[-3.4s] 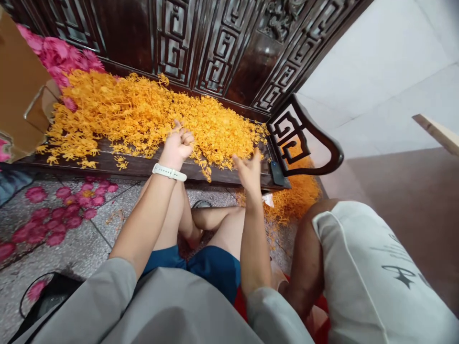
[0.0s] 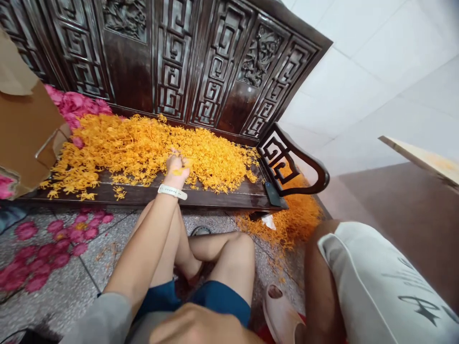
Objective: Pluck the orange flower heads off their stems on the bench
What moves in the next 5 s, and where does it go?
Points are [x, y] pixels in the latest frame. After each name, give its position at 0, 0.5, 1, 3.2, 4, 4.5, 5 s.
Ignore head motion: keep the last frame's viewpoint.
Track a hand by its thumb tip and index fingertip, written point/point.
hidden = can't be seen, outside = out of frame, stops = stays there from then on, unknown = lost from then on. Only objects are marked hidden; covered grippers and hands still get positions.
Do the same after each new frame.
orange flower sprig: [184, 167] [200, 195] [186, 210] [177, 166] [206, 200] [212, 201] [217, 228]
left hand: [179, 151]/[177, 156] [182, 146]/[186, 157] [175, 141]/[182, 153] [158, 139]/[167, 152] [187, 146]/[193, 160] [195, 151]/[210, 166] [241, 195]/[244, 206]

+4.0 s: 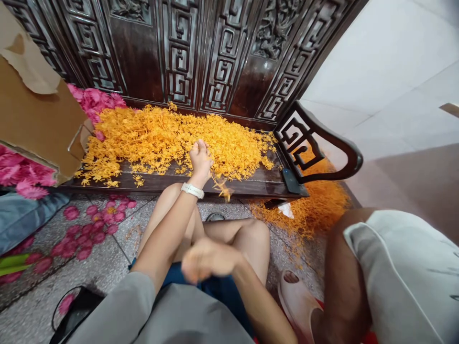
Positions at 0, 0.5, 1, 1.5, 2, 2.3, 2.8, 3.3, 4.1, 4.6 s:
orange flower sprig: [220, 185] [226, 187] [233, 213] [239, 264] hidden hidden hidden hidden hidden hidden
left hand: [199, 131]/[205, 146] [208, 137]/[223, 151] [257, 180]/[260, 191] [219, 187]/[218, 180] [223, 193]/[220, 186] [224, 191]/[223, 184] [233, 183]/[232, 176] [154, 129]/[152, 118] [171, 142]/[162, 130] [170, 141]/[161, 139]
right hand: [171, 271]/[185, 283] [274, 193]/[257, 193] [246, 203]/[242, 204] [249, 261]/[251, 265] [258, 220]/[251, 213] [238, 236]/[238, 227] [241, 232]/[238, 221] [184, 178]/[176, 173] [193, 133]/[193, 132] [234, 130]/[238, 130]

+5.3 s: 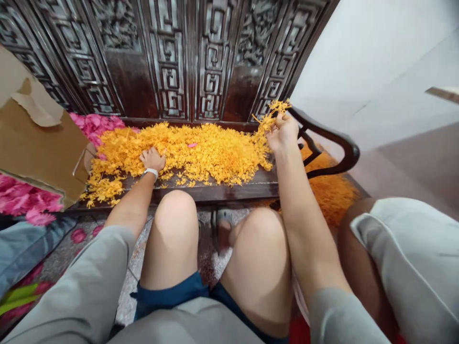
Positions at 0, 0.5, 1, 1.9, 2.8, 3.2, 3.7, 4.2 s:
orange flower sprig: [271, 115] [260, 117] [258, 121] [243, 131] [222, 121] [200, 119] [210, 116] [204, 123]
pink flower head: [192, 145] [192, 145] [185, 130] hidden hidden hidden hidden hidden
left hand: [165, 156]/[158, 153] [186, 142]/[185, 137] [186, 130]/[182, 130] [245, 123]/[245, 129] [226, 122]/[223, 118] [216, 122]/[210, 117] [233, 127]/[224, 122] [207, 122]/[210, 115]
right hand: [277, 109]/[280, 118] [263, 115]/[264, 122] [256, 121]/[259, 128] unknown

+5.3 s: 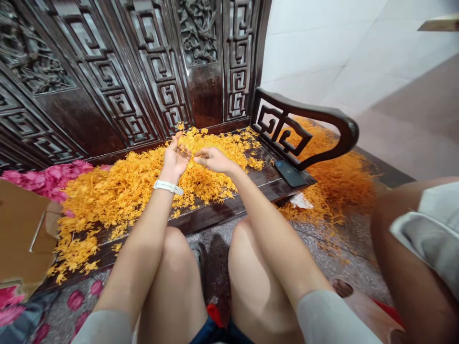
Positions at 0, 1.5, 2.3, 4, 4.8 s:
orange flower sprig: [188, 145] [205, 130] [201, 133] [194, 127] [177, 137]
left hand: [176, 133]/[180, 129] [190, 129]/[199, 134] [186, 134]/[193, 134] [183, 135]/[185, 136] [172, 145]/[168, 144]
right hand: [192, 159]/[194, 159] [192, 128]/[199, 139] [211, 120]/[209, 132] unknown

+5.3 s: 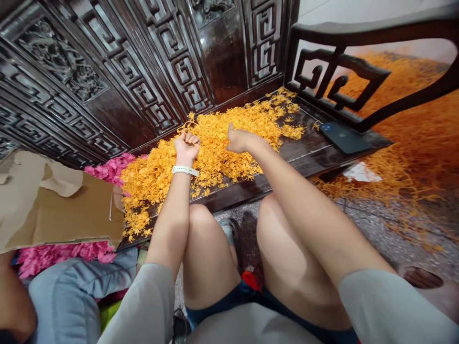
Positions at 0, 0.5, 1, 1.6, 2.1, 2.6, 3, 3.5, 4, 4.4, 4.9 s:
orange flower sprig: [191, 127] [226, 132] [232, 136] [223, 133] [225, 142] [217, 128] [215, 124] [205, 114] [211, 129] [218, 122] [220, 116]
left hand: [185, 128]/[184, 130] [220, 124]/[221, 134] [232, 133]/[231, 136] [227, 129]/[223, 133] [222, 113]/[219, 129] [211, 109]/[214, 126] [206, 106]/[216, 117] [194, 104]/[205, 119] [200, 113]/[206, 117] [202, 113]/[209, 115] [196, 111]/[202, 106]
right hand: [219, 152]/[220, 137] [221, 100]/[224, 111] [253, 101]/[245, 116] [234, 104]/[228, 121] [227, 109]/[224, 125] [216, 108]/[221, 127] [215, 93]/[222, 117] [224, 78]/[225, 108] [226, 118]/[236, 124] [229, 98]/[230, 113] [227, 101]/[230, 119]

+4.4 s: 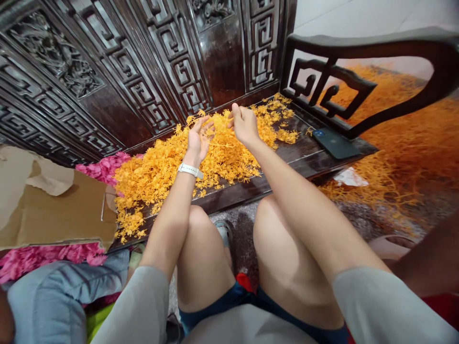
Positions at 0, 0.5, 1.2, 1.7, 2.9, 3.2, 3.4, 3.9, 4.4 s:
orange flower sprig: [217, 124] [219, 118] [236, 111] [222, 117] [210, 122] [224, 115] [231, 110] [222, 116] [243, 104]
left hand: [201, 114]/[208, 117] [195, 112]/[202, 107] [223, 136]/[211, 148] [223, 112]/[222, 123] [198, 102]/[203, 123] [173, 113]/[184, 123] [179, 112]/[181, 119] [222, 109]/[221, 117] [197, 117]/[196, 114]
right hand: [229, 101]/[229, 116] [226, 104]/[228, 121] [243, 96]/[243, 110] [222, 116]/[228, 120] [206, 117]/[213, 124] [223, 99]/[229, 110] [231, 88]/[230, 105] [220, 98]/[226, 112] [249, 78]/[242, 93]

